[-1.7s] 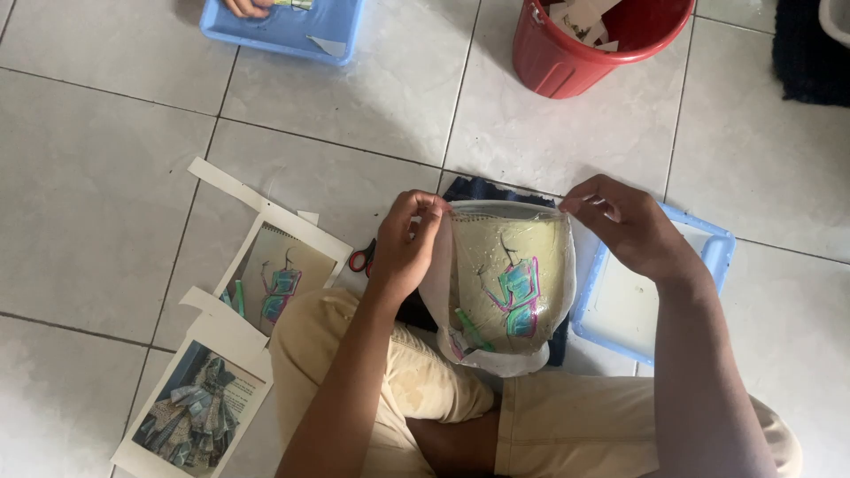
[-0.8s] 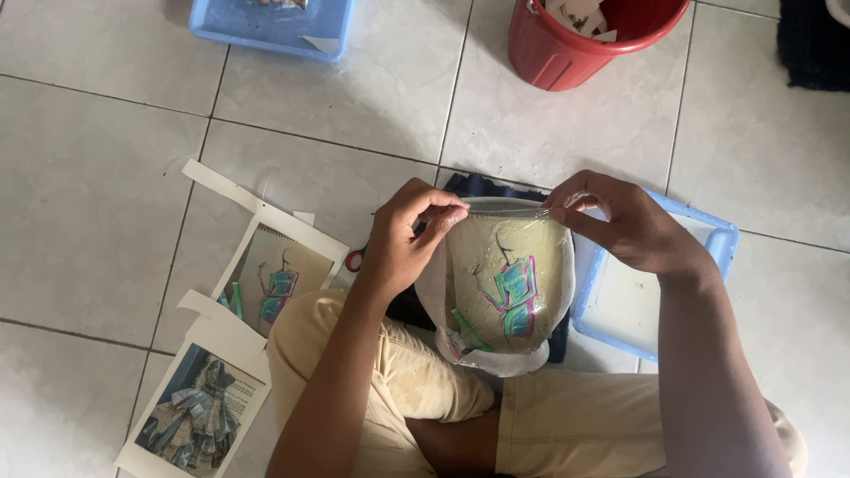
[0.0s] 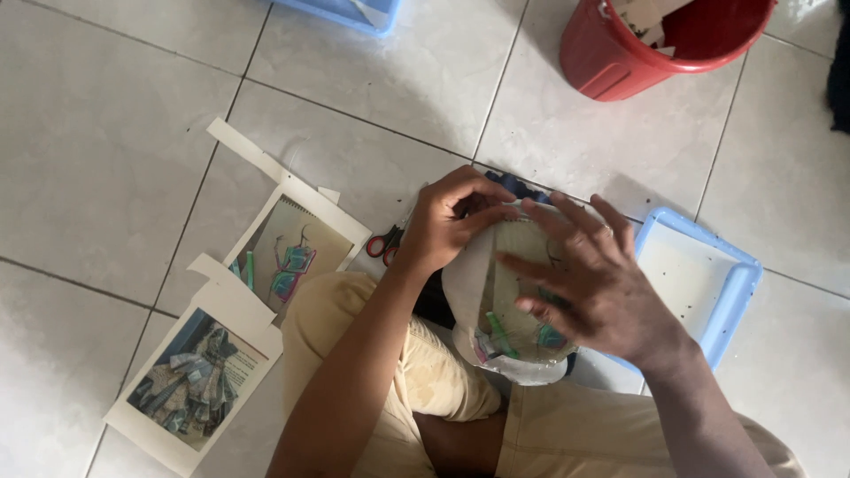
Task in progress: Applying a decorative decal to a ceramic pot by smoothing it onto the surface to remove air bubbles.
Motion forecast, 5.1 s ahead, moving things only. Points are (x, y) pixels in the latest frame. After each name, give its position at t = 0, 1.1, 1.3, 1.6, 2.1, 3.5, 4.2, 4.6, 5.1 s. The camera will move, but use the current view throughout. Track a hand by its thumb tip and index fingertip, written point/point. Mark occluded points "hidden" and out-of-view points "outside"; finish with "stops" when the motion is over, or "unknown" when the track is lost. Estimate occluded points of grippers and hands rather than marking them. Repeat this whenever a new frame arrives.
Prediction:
translucent decal printed with teal and pink glasses: (526, 289) (484, 308) (476, 308) (472, 305) (478, 298) (508, 294) (531, 300) (537, 302) (558, 296)
left hand: (516, 209)/(512, 203) (478, 226)/(482, 211) (477, 228)/(481, 216) (479, 225)/(483, 196) (455, 207)/(468, 189) (506, 225)/(505, 216) (554, 234)/(547, 231) (563, 238)/(560, 234) (576, 229)/(567, 227)
right hand: (521, 306)/(498, 263) (482, 267)/(489, 243) (487, 285)/(483, 245) (474, 277)/(480, 237) (478, 283)/(484, 252) (575, 239)/(567, 228) (585, 246)/(576, 235) (592, 240)/(587, 238) (607, 254)/(602, 241)

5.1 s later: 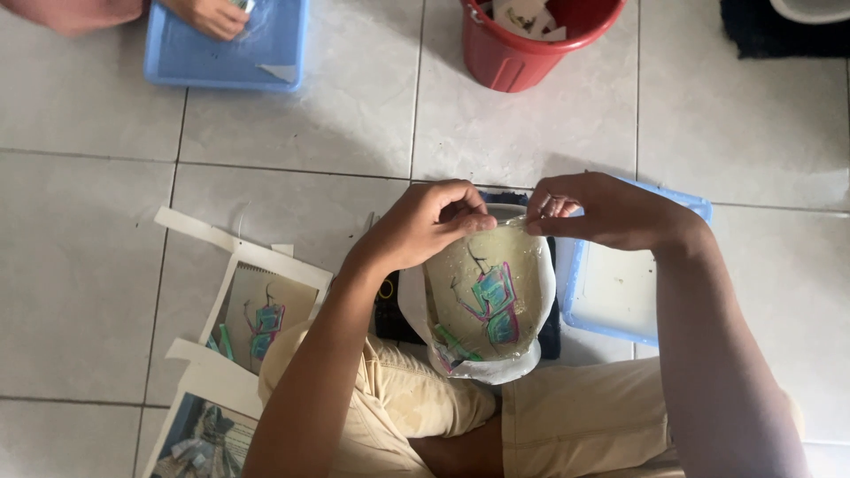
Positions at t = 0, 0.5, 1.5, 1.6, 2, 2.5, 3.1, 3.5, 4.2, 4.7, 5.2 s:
translucent decal printed with teal and pink glasses: (486, 291) (504, 283) (521, 299) (515, 294) (509, 293) (496, 300) (486, 295) (486, 301) (489, 315) (486, 300) (486, 298)
left hand: (489, 223)/(484, 222) (486, 198)/(494, 185) (528, 254)/(528, 201) (532, 239)/(517, 214) (525, 216)/(503, 232) (420, 317)/(403, 296) (440, 355)/(422, 339) (437, 361)/(432, 362) (444, 375)/(436, 362) stops
right hand: (527, 237)/(525, 225) (549, 200)/(542, 195) (558, 227)/(537, 202) (564, 224)/(544, 200) (558, 212)/(535, 205) (564, 269)/(561, 241) (539, 343)/(541, 336) (533, 340)/(542, 331) (552, 361)/(548, 346) (542, 350)/(538, 338) (532, 357)/(533, 345)

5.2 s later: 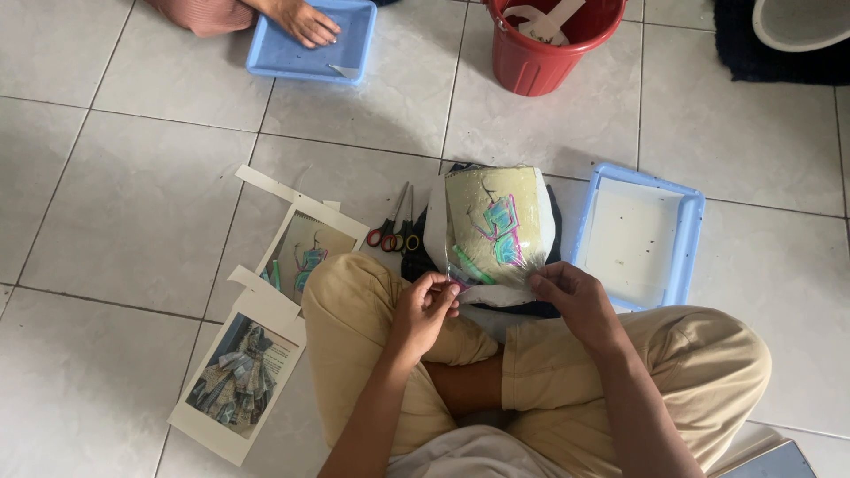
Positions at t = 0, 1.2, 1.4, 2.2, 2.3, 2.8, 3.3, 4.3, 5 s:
translucent decal printed with teal and pink glasses: (494, 227) (495, 103) (486, 84) (500, 204) (500, 207) (494, 214) (498, 217) (497, 226) (499, 230)
left hand: (455, 288)/(455, 286) (438, 73)/(441, 73) (438, 69)/(442, 72) (462, 259)/(462, 257) (463, 268)/(464, 266) (455, 275)/(456, 273) (457, 274)/(460, 269) (457, 288)/(460, 285) (459, 296)/(462, 298)
right hand: (529, 279)/(532, 277) (545, 52)/(532, 66) (549, 54)/(536, 66) (560, 243)/(551, 246) (560, 249)/(551, 250) (548, 263)/(541, 264) (563, 261)/(549, 265) (547, 274)/(538, 278) (559, 282)/(549, 288)

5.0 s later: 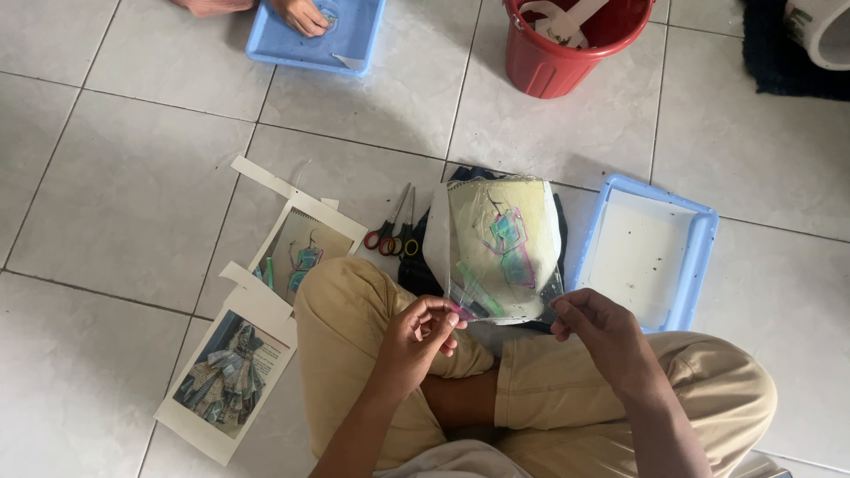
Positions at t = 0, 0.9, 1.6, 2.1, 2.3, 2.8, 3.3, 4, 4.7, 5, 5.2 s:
left hand: (456, 316)/(459, 317) (464, 301)/(453, 289) (461, 295)/(446, 283) (456, 310)/(443, 289) (456, 312)/(441, 290) (454, 299)/(441, 284) (456, 296)/(436, 288) (451, 311)/(447, 304) (451, 309)/(437, 292) (431, 235)/(423, 219) (442, 181)/(441, 180)
right hand: (562, 306)/(551, 311) (541, 308)/(544, 301) (538, 299)/(542, 294) (548, 307)/(546, 304) (550, 307)/(549, 299) (542, 299)/(545, 292) (543, 298)/(551, 300) (552, 302)/(550, 299) (544, 301)/(544, 294) (579, 235)/(569, 225) (544, 185)/(542, 176)

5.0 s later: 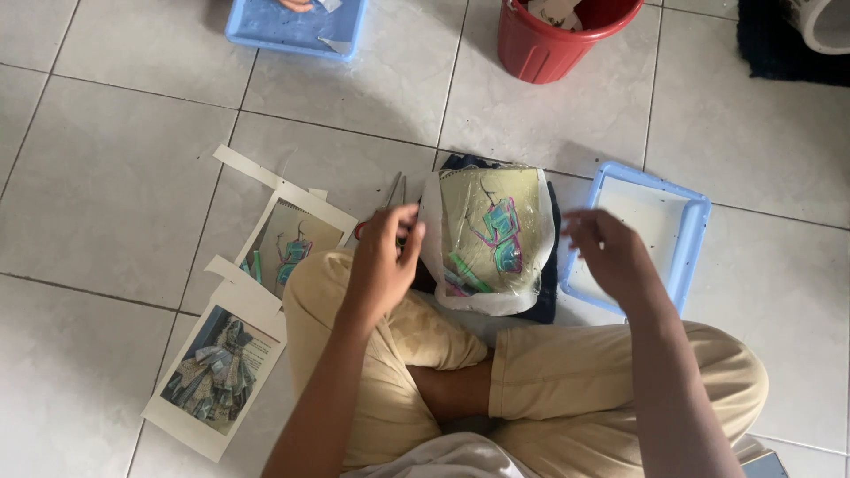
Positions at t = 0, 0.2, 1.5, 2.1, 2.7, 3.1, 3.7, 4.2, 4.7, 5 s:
translucent decal printed with teal and pink glasses: (490, 231) (492, 234) (487, 221) (486, 222) (493, 243) (492, 250) (503, 247) (505, 245) (508, 248) (510, 251)
left hand: (423, 227)/(415, 210) (434, 171)/(432, 170) (445, 182)/(445, 138) (442, 185)/(439, 147) (450, 241)/(441, 200) (525, 318)/(530, 296) (514, 325)/(528, 280) (512, 331)/(539, 278) (498, 332)/(526, 279) (484, 339)/(499, 289)
right hand: (575, 225)/(565, 215) (539, 174)/(537, 165) (527, 188)/(523, 172) (534, 204)/(538, 173) (551, 234)/(562, 207) (553, 240)/(559, 202) (558, 236)/(554, 222) (561, 231)/(558, 220) (568, 223)/(560, 215) (566, 225)/(560, 217)

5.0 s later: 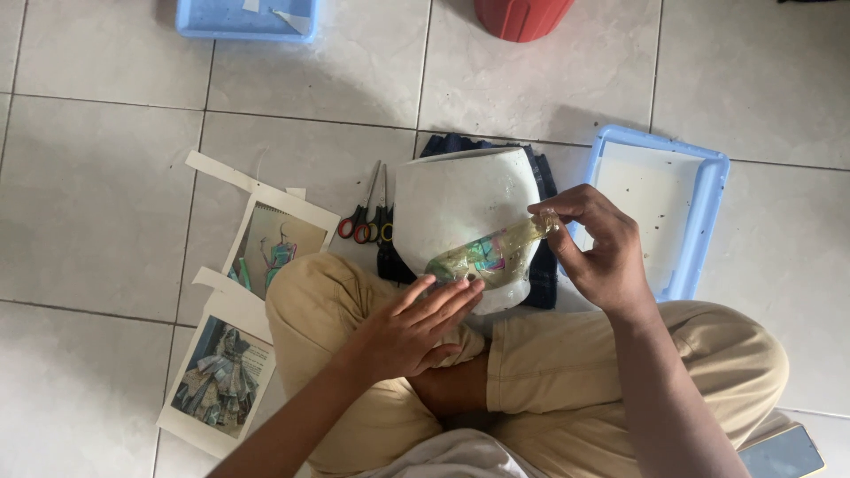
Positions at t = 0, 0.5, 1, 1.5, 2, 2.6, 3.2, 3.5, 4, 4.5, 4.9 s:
left hand: (468, 350)/(481, 294) (442, 296)/(399, 255) (426, 289)/(401, 248) (432, 295)/(401, 252) (429, 296)/(402, 258) (433, 292)/(408, 270) (437, 293)/(400, 257) (434, 294)/(393, 255) (449, 306)/(386, 240) (457, 296)/(389, 208) (453, 300)/(389, 211)
right hand: (547, 223)/(539, 214) (544, 222)/(537, 213) (548, 221)/(538, 213) (550, 216)/(541, 207) (554, 212)/(542, 205) (548, 205)/(543, 203) (535, 249)/(523, 207) (525, 284)/(543, 251) (495, 284)/(560, 199) (491, 286)/(542, 214) (496, 279)/(546, 180)

